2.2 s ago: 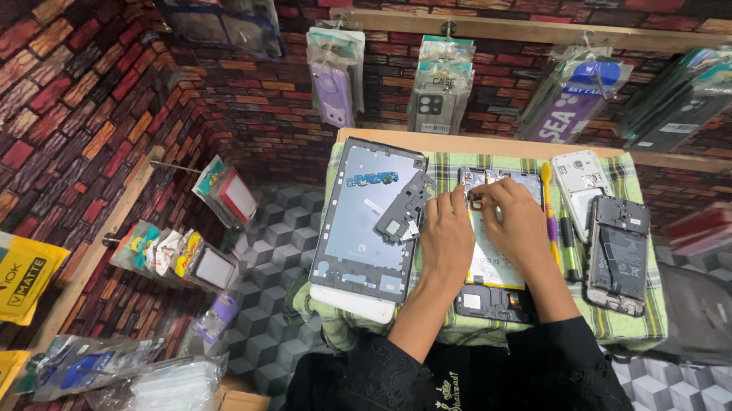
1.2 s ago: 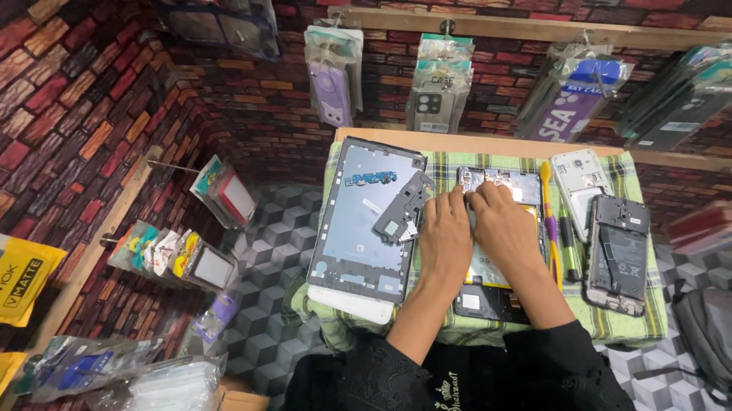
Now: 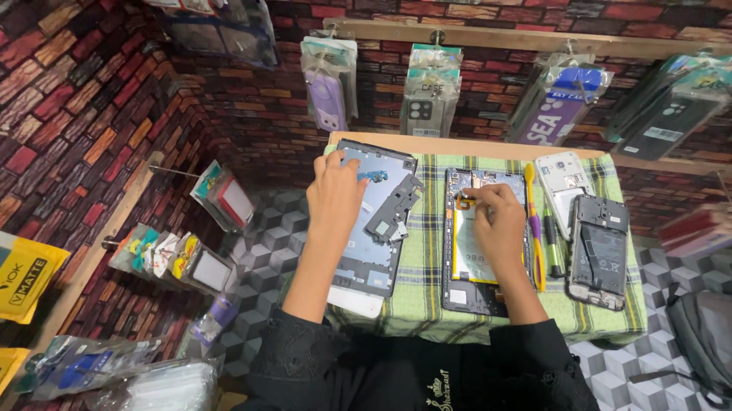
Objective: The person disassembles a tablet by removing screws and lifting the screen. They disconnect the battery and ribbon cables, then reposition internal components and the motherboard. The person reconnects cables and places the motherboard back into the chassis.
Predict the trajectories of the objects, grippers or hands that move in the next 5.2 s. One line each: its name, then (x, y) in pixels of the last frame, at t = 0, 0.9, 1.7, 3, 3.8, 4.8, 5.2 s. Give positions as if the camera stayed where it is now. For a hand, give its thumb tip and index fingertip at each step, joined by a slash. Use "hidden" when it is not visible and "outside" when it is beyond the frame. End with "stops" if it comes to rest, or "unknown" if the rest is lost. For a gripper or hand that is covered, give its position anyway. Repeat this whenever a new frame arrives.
small blue circuit board: (371, 176) hidden hidden (502, 318) stops
left hand: (370, 178)/(360, 157) (428, 203)/(419, 200) (449, 215)/(454, 200) (484, 320)/(484, 312) stops
right hand: (479, 197)/(463, 182) (461, 208)/(456, 200) (484, 205)/(468, 191) (528, 326)/(524, 313) (532, 333)/(525, 315) (527, 329)/(515, 318) (525, 322)/(523, 311)

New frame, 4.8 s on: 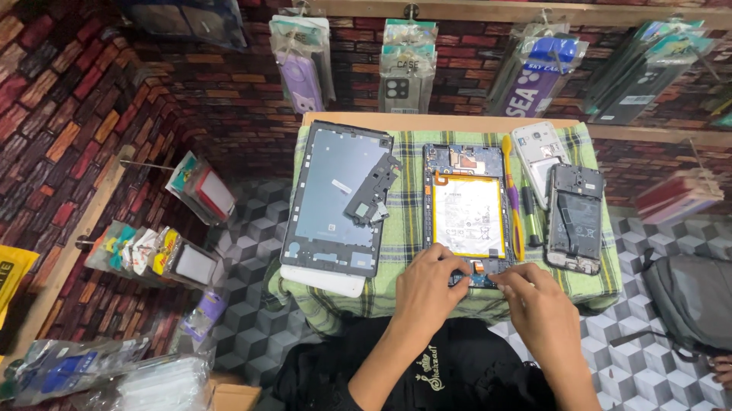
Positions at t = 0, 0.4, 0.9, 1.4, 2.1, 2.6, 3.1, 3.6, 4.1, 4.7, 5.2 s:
left hand: (468, 281)/(466, 276) (470, 282)/(468, 275) (468, 282)/(465, 277) (468, 283)/(465, 276) (469, 282)/(466, 277) (465, 282)/(462, 277) (465, 279)/(463, 274) (464, 279)/(464, 277) (471, 286)/(469, 274) (466, 282)/(466, 272) (441, 182)/(442, 166)
right hand: (507, 288)/(495, 278) (505, 283)/(502, 272) (493, 280)/(489, 267) (488, 281)/(485, 271) (491, 281)/(487, 274) (487, 281)/(480, 274) (500, 296)/(482, 272) (500, 294)/(490, 271) (501, 296)/(486, 271) (487, 297)/(480, 273) (460, 183)/(453, 167)

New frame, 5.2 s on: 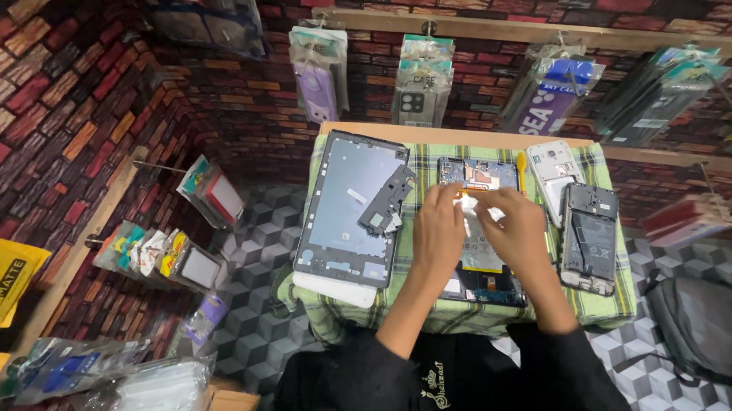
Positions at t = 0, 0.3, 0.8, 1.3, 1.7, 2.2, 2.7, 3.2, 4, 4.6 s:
left hand: (458, 202)/(458, 186) (447, 192)/(447, 170) (441, 191)/(438, 172) (443, 192)/(445, 180) stops
right hand: (477, 204)/(470, 188) (458, 187)/(456, 171) (461, 184)/(453, 174) (460, 184)/(455, 165) (458, 180)/(452, 173) (462, 186)/(453, 179) (460, 189)/(452, 183) (461, 191)/(450, 184) (475, 194)/(456, 179) (474, 194)/(453, 178)

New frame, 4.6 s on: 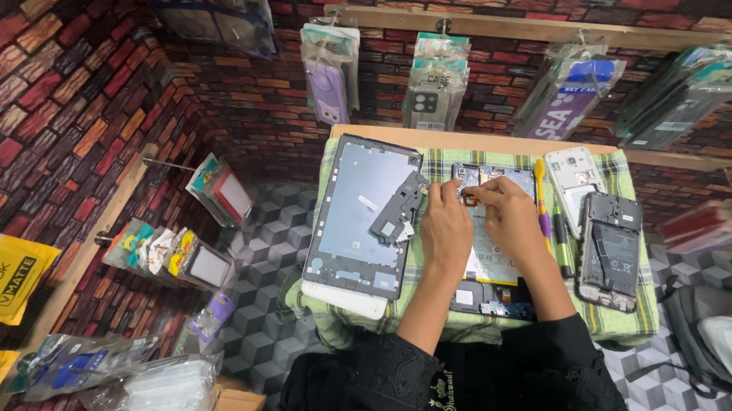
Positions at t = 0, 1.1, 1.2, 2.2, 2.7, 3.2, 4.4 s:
left hand: (458, 202)/(453, 187) (455, 204)/(457, 190) (455, 204)/(456, 190) (462, 213)/(467, 199) (467, 212)/(468, 194) (464, 210)/(467, 200) (460, 210)/(458, 197)
right hand: (490, 205)/(467, 187) (500, 206)/(476, 186) (497, 206)/(473, 187) (501, 206)/(485, 188) (507, 206)/(490, 187) (505, 206)/(490, 190) (525, 321)/(520, 305)

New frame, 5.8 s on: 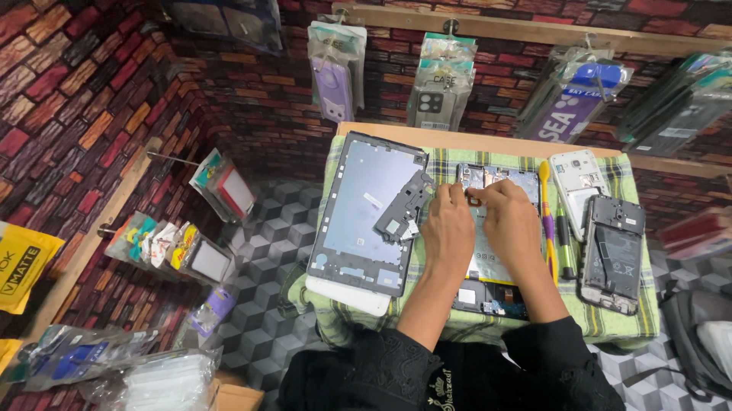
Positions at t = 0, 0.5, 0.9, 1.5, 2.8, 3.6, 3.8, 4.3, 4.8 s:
right hand: (492, 202)/(472, 190) (485, 209)/(471, 193) (482, 203)/(469, 191) (478, 183)/(478, 173) (475, 185)/(474, 176) (476, 187)/(472, 181) (477, 186)/(470, 182) (471, 184)/(468, 183) (480, 178)/(472, 171)

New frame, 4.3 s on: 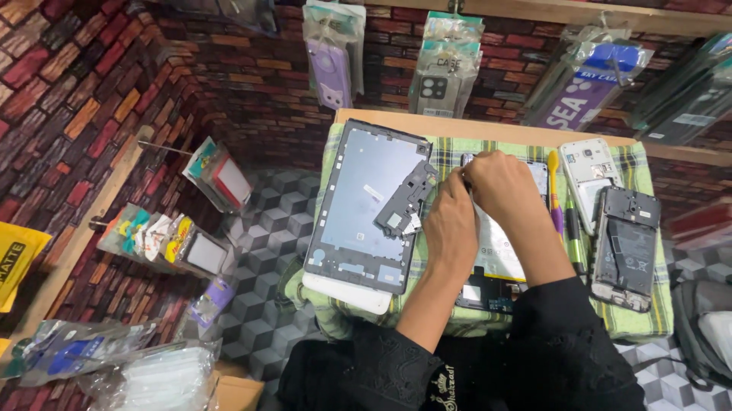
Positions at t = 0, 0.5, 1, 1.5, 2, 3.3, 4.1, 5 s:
black plastic motherboard cover: (406, 200) (406, 200) (406, 200) (406, 200) (406, 200) (406, 200) (423, 207) (552, 211)
left hand: (466, 194)/(455, 172) (463, 195)/(458, 171) (462, 196)/(458, 172) (463, 193)/(457, 171) (467, 201)/(458, 171) (477, 195)/(468, 186) (479, 191)/(479, 168) (464, 198)/(464, 175)
right hand: (476, 178)/(472, 177) (486, 172)/(478, 164) (492, 183)/(480, 173) (494, 182)/(477, 177) (489, 197)/(475, 186) (448, 190)/(429, 168) (438, 206)/(435, 202) (561, 218)/(572, 210)

